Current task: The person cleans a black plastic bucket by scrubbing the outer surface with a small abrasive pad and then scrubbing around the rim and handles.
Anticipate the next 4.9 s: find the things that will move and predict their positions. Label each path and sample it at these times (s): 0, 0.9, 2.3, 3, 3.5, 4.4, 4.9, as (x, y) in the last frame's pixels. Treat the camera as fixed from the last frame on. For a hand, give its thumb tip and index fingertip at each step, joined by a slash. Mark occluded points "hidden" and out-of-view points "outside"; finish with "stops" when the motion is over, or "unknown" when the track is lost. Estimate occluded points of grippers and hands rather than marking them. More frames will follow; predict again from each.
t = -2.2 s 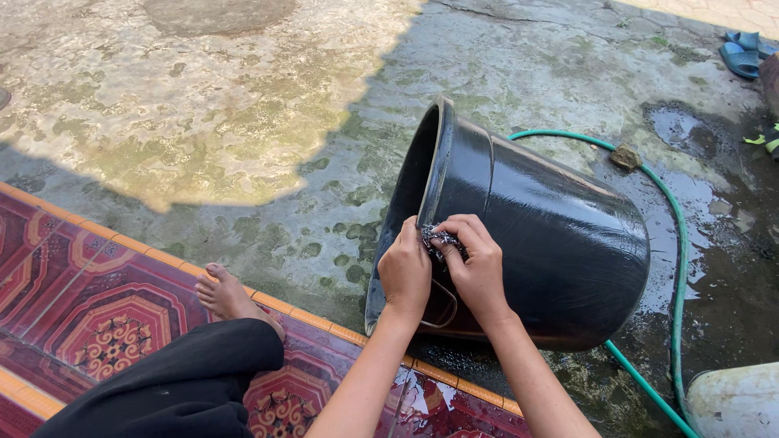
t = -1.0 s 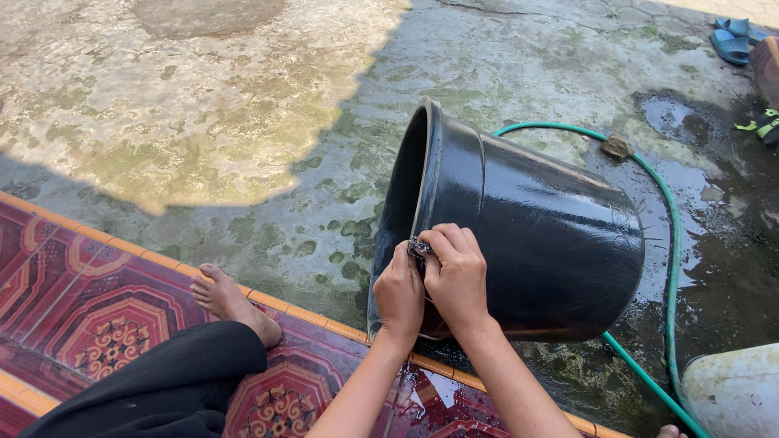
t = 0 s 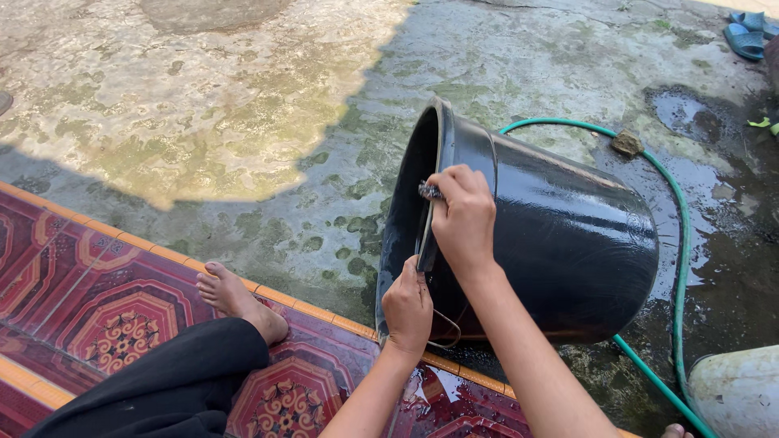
black plastic bucket: (520, 227) (540, 260) (557, 259) (557, 255) (543, 252) (555, 255) (556, 263)
steel wool scouring pad: (430, 191) (479, 182) (450, 264) (475, 206) (472, 216) (470, 239) (492, 178)
left hand: (421, 273)/(418, 257) (469, 236)/(453, 211) (451, 279)/(445, 261) (449, 289)/(440, 264) (445, 301)/(442, 272) (455, 278)/(450, 253) (458, 274)/(446, 253)
right hand: (437, 195)/(434, 185) (478, 195)/(479, 160) (460, 267)/(455, 251) (484, 215)/(482, 203) (477, 222)/(476, 209) (475, 245)/(474, 232) (492, 177)/(497, 169)

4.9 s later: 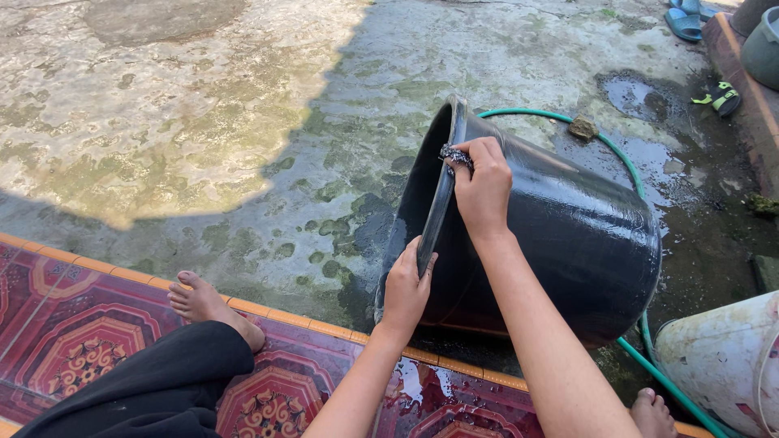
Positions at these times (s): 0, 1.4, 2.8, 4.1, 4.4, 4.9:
black plastic bucket: (523, 234) (539, 231) (553, 255) (522, 253) (509, 250) (508, 246)
steel wool scouring pad: (455, 157) (446, 231) (470, 163) (469, 207) (632, 256) (529, 207)
left hand: (433, 255)/(420, 236) (470, 138)/(450, 152) (446, 207)/(436, 227) (422, 192)/(389, 165) (437, 147)/(421, 146) (425, 157)/(412, 156)
right hand: (454, 157)/(458, 148) (449, 243)/(447, 231) (472, 171)/(469, 158) (473, 216)/(478, 209) (637, 251)/(648, 257) (530, 207)/(539, 206)

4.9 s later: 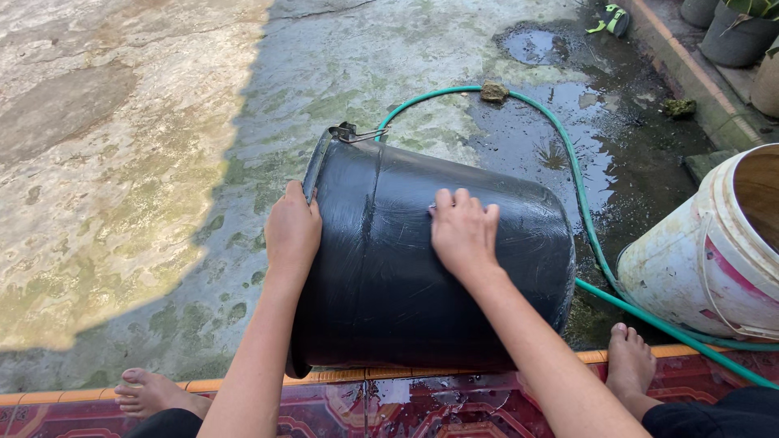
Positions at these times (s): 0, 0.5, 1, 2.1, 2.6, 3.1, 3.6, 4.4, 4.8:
black plastic bucket: (426, 255) (431, 257) (430, 258) (437, 265) (432, 255) (428, 256) (424, 259) (416, 243) (419, 243)
steel wool scouring pad: (433, 209) (371, 162) (485, 199) (350, 152) (321, 148) (322, 151) (313, 163) (320, 251) (319, 222)
left hand: (311, 196)/(300, 197) (316, 199)/(304, 188) (316, 188)/(305, 177) (325, 227)/(305, 226) (332, 246)/(309, 229) (328, 250)/(309, 236) (324, 246)/(307, 234) (329, 283)/(316, 277) (329, 285)/(315, 278)
right hand: (434, 210)/(444, 206) (374, 166)/(381, 161) (485, 197)/(493, 196) (336, 150)/(344, 142) (310, 149)/(316, 141) (314, 152)/(320, 144) (309, 165)/(315, 154) (320, 249)/(319, 242) (319, 227)/(319, 220)

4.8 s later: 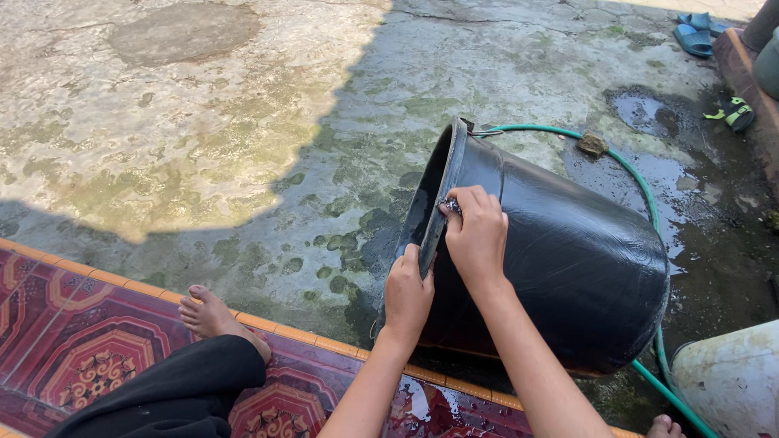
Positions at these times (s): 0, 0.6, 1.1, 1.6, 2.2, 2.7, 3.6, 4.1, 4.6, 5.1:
black plastic bucket: (529, 253) (530, 250) (534, 255) (542, 251) (539, 249) (543, 251) (550, 258) (550, 255) (544, 260) (539, 257)
steel wool scouring pad: (449, 204) (426, 260) (426, 267) (449, 197) (430, 277) (435, 256) (436, 272) (432, 280) (420, 292) (427, 258)
left hand: (428, 263)/(417, 253) (430, 264)/(419, 252) (429, 268)/(419, 258) (433, 285)/(407, 279) (424, 288)/(406, 281) (425, 299)/(404, 291) (413, 340)/(412, 299) (412, 335)/(411, 298) (413, 299)/(405, 270) (421, 298)/(408, 273)
right hand: (447, 209)/(450, 202) (435, 260)/(429, 249) (435, 267)/(430, 256) (448, 202)/(453, 195) (436, 280)/(433, 267) (440, 263)/(439, 249) (443, 278)/(440, 265) (437, 283)/(433, 270) (428, 289)/(422, 275) (433, 259)/(427, 243)

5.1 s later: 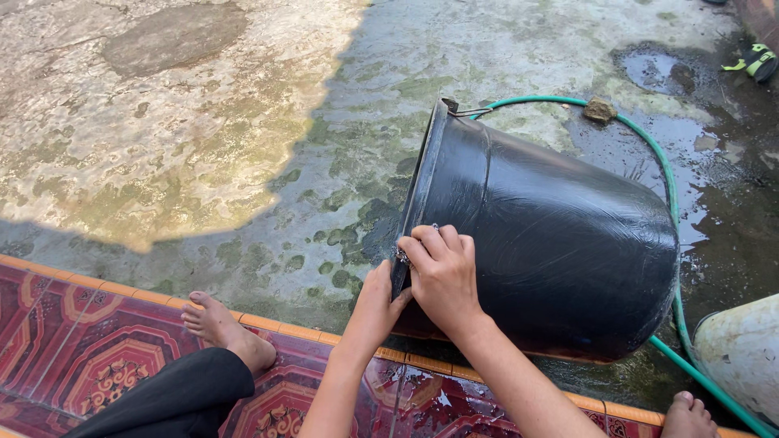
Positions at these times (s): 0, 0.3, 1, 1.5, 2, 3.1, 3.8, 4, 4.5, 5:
black plastic bucket: (531, 241) (532, 245) (513, 249) (481, 231) (475, 238) (477, 240) (475, 228) (471, 236) (461, 230) (463, 225)
steel wool scouring pad: (404, 254) (444, 111) (618, 200) (600, 207) (519, 170) (460, 166) (434, 141) (475, 204) (569, 278) (567, 367)
left hand: (412, 293)/(397, 268) (424, 288)/(392, 268) (436, 134)/(429, 125) (349, 195)/(356, 167) (339, 213)/(342, 185) (412, 114)/(389, 128) (402, 120)/(381, 138) (403, 133)/(380, 142) (381, 133)/(377, 123) (383, 130)/(379, 129)
right hand: (411, 255)/(402, 239) (438, 113)/(448, 103) (621, 193)/(627, 196) (593, 200)/(600, 201) (523, 168)/(527, 161) (467, 173)/(467, 159) (439, 149)/(441, 139) (482, 212)/(483, 197) (568, 287)/(579, 271) (563, 363)/(577, 360)

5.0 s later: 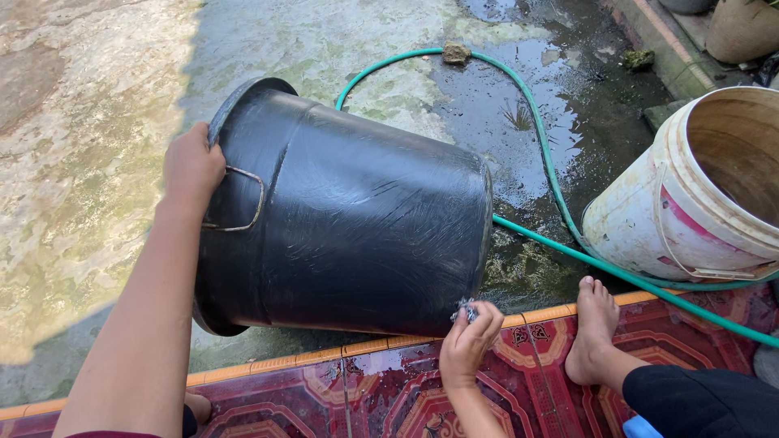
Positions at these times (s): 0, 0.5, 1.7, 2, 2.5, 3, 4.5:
black plastic bucket: (341, 212) (344, 207) (323, 195) (332, 190) (333, 184) (330, 182) (316, 190)
steel wool scouring pad: (466, 311) (408, 304) (469, 200) (432, 289) (425, 315) (443, 255) (459, 197)
left hand: (212, 143)/(209, 143) (215, 137)/(211, 134) (193, 150)/(193, 134) (196, 148)/(194, 137) (199, 142)/(200, 135) (196, 146)/(198, 140) (352, 196)/(352, 175)
right hand: (462, 310)/(472, 302) (412, 309)/(403, 298) (465, 203)/(469, 195) (443, 290)/(434, 279) (433, 312)/(423, 305) (451, 261)/(446, 250) (457, 196)/(457, 195)

